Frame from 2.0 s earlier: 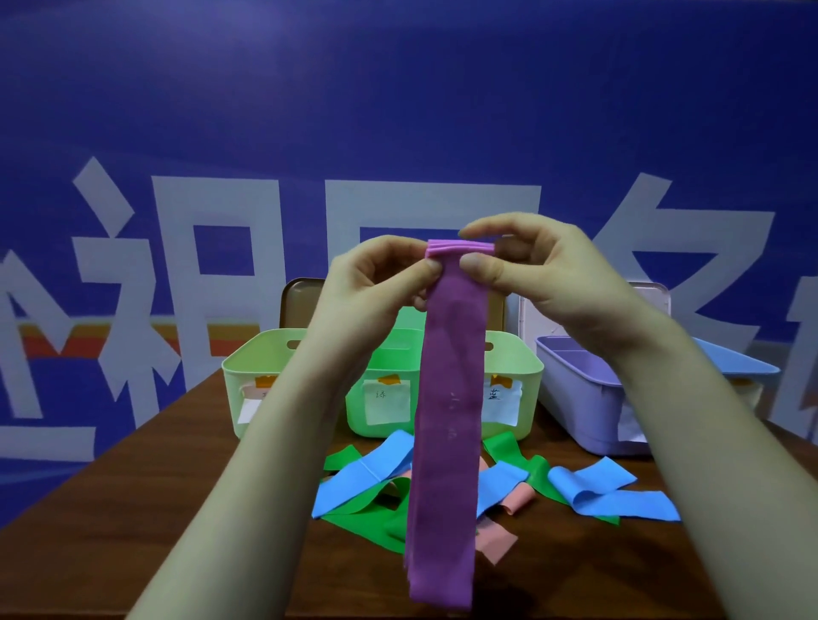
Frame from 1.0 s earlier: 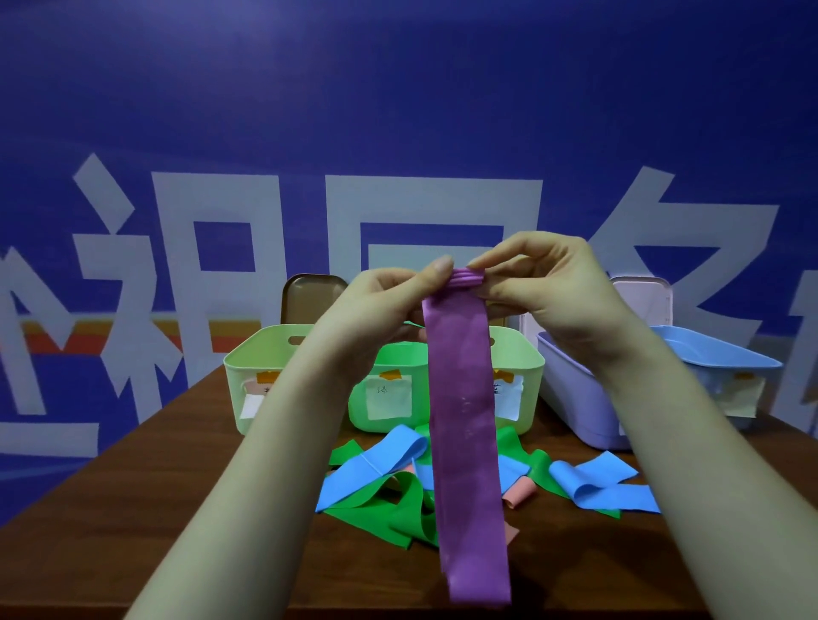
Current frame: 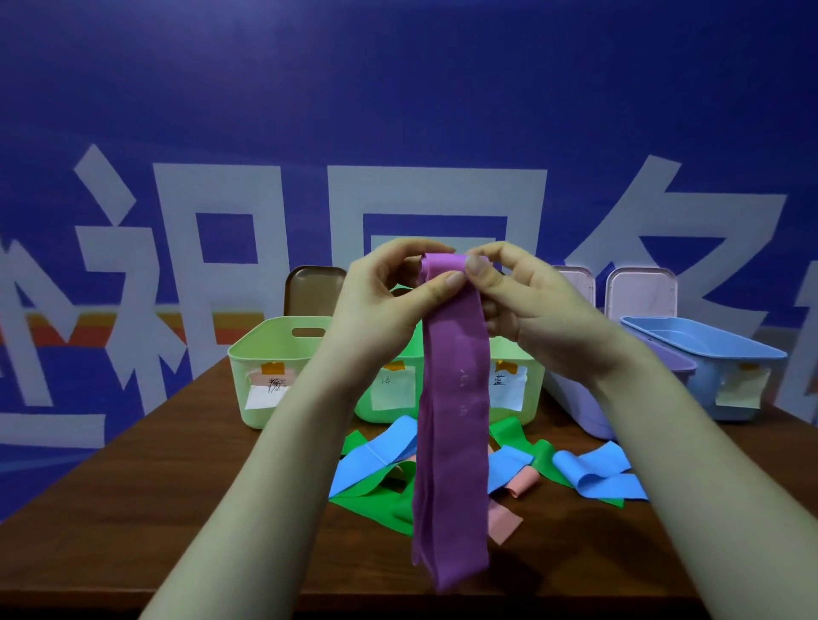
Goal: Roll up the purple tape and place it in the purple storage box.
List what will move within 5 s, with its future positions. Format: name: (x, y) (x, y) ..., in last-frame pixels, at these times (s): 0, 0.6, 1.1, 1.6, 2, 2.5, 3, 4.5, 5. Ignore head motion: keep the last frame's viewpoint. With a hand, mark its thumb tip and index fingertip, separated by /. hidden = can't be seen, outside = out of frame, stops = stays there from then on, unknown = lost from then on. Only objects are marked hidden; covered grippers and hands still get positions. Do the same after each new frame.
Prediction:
bunch of purple tape strips: (454, 409) (460, 415) (441, 391) (430, 408) (428, 388) (435, 369) (442, 385) (442, 356) (453, 365)
left hand: (459, 277)/(452, 257) (442, 281)/(437, 233) (434, 248)/(448, 295) (436, 274)/(450, 280) (436, 288)/(433, 259) (429, 312)/(423, 253) (424, 331)/(420, 257) (444, 303)/(431, 257) (451, 328)/(434, 260)
right hand: (465, 263)/(449, 267) (460, 282)/(453, 257) (452, 298)/(459, 262) (455, 311)/(467, 275) (448, 310)/(430, 267) (444, 271)/(430, 269) (444, 304)/(436, 270) (423, 345)/(426, 301) (457, 293)/(440, 286)

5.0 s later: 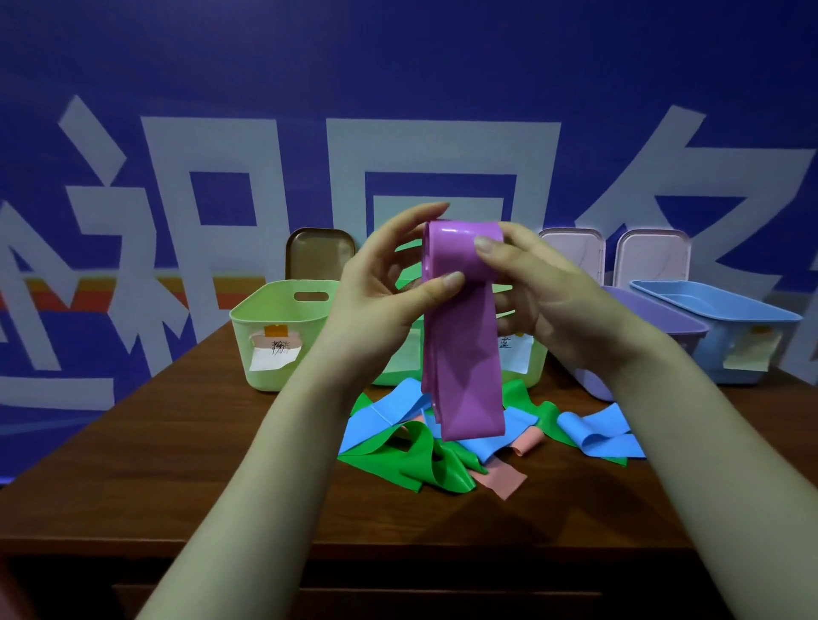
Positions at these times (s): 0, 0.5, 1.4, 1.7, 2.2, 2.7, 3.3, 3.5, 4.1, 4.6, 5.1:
bunch of purple tape strips: (463, 322) (464, 302) (463, 282) (466, 280) (469, 263) (469, 267) (471, 268) (470, 269) (502, 282) (583, 299) (665, 271)
left hand: (462, 283)/(444, 209) (457, 253)/(460, 235) (458, 284)/(433, 222) (465, 305)/(445, 227) (445, 253)/(447, 223) (461, 279)/(445, 236) (455, 290)/(444, 233) (457, 292)/(443, 232) (499, 319)/(482, 238) (568, 317)/(559, 255) (652, 278)/(628, 249)
right hand: (470, 244)/(449, 239) (468, 291)/(474, 222) (462, 276)/(475, 200) (477, 247)/(468, 209) (470, 303)/(472, 223) (471, 317)/(473, 223) (475, 321)/(469, 254) (476, 323)/(464, 259) (526, 293)/(500, 260) (600, 323)/(584, 277) (676, 291)/(665, 253)

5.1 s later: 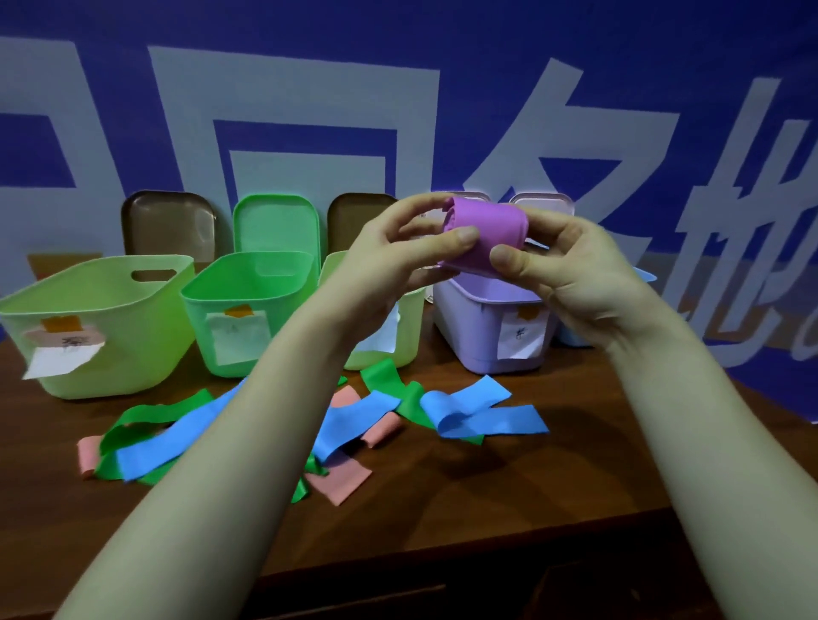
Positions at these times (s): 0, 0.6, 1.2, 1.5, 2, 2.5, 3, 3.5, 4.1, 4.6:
bunch of purple tape strips: (486, 235) (534, 57) (569, 42) (528, 89) (495, 209) (479, 265) (474, 289) (469, 294) stops
left hand: (470, 243)/(458, 210) (525, 70)/(502, 74) (545, 71)/(530, 72) (513, 108)/(499, 114) (487, 217)/(479, 229) (472, 258)/(476, 270) (469, 277)/(475, 289) (463, 284)/(468, 296) (460, 300)/(460, 314) (459, 295)/(456, 312)
right hand: (490, 259)/(484, 213) (542, 75)/(521, 75) (574, 56)/(544, 62) (533, 99)/(510, 116) (496, 214)/(490, 219) (477, 276)/(471, 284) (469, 303)/(467, 310) (464, 305)/(462, 316) (468, 301)/(465, 305) (477, 292)/(473, 301)

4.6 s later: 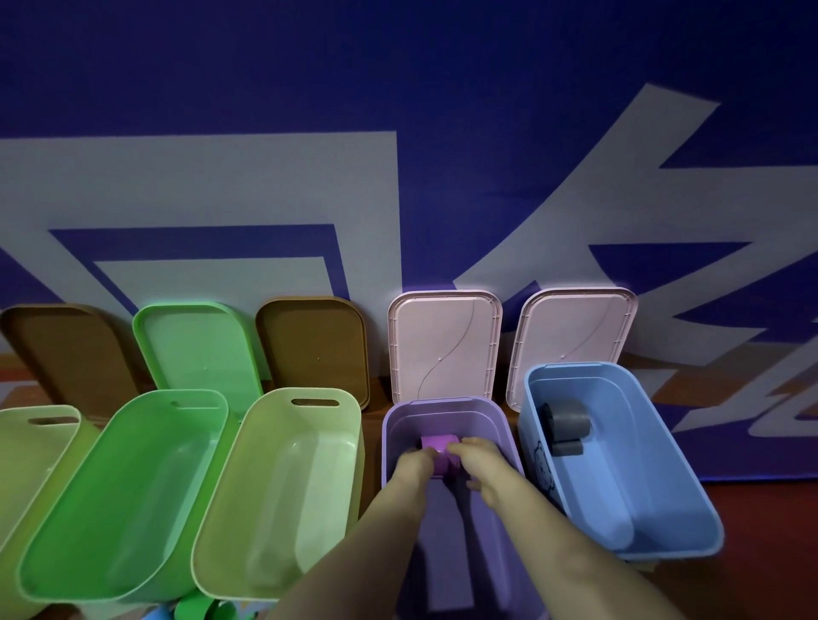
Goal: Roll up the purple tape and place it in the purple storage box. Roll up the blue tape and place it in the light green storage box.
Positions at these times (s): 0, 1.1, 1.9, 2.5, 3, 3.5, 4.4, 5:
left hand: (430, 448)/(428, 455) (318, 418)/(325, 406) outside/(27, 537) outside/(21, 573) outside outside outside outside
right hand: (454, 450)/(450, 449) (396, 387)/(391, 377) outside/(55, 513) outside/(61, 587) outside outside outside outside

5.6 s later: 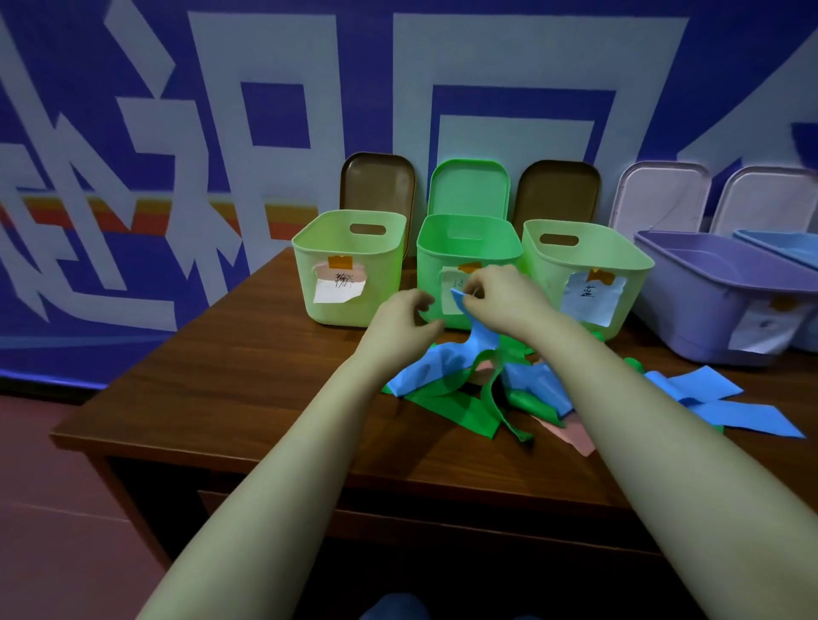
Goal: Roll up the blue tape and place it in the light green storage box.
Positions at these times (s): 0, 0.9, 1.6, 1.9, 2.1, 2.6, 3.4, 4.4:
blue tape strip: (450, 355) (477, 347) (461, 406) (455, 405) (451, 393) (455, 358) (455, 269) (472, 289)
blue tape strip: (537, 384) (537, 384) (549, 392) (548, 390) (546, 380) (581, 286) (504, 301) (496, 293)
left hand: (439, 320)/(433, 299) (519, 164)/(530, 176) (479, 285)/(493, 280) (469, 287)/(484, 280) (466, 283)/(482, 280) (431, 199)/(463, 211) (401, 37)/(481, 78) (485, 80)/(522, 102)
right hand: (471, 294)/(463, 298) (508, 116)/(502, 101) (514, 391)/(499, 367) (508, 388)/(508, 363) (514, 360)/(518, 353) (578, 169)/(581, 161) (486, 82)/(499, 86) (483, 115)/(491, 122)

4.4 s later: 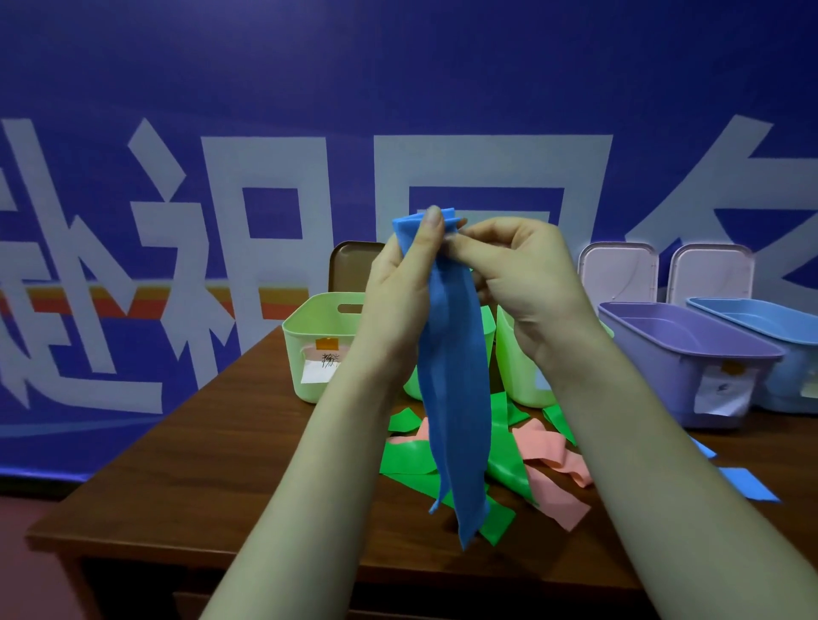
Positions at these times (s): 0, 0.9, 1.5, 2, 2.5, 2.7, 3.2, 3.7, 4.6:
blue tape strip: (435, 377) (533, 428) (557, 472) (551, 467) (556, 440) (554, 420) (530, 365) hidden hidden
blue tape strip: (459, 377) (565, 438) (583, 475) (580, 469) (599, 443) (608, 425) (604, 367) hidden hidden
blue tape strip: (741, 479) (741, 479) (741, 479) (766, 468) outside outside (657, 396) (569, 389) (549, 392)
left hand: (435, 212)/(466, 226) (508, 229)/(549, 277) (560, 304)/(590, 334) (554, 302)/(582, 332) (526, 264)/(583, 308) (509, 241)/(576, 274) (501, 183)/(569, 217) (528, 174)/(590, 223) (526, 186)/(613, 246)
right hand: (438, 235)/(444, 241) (539, 401)/(507, 392) (700, 441)/(706, 437) (711, 439)/(710, 430) (676, 327)/(657, 321) (700, 288)/(676, 289) (664, 213)/(647, 203) (588, 212)/(600, 199) (566, 220)/(586, 191)

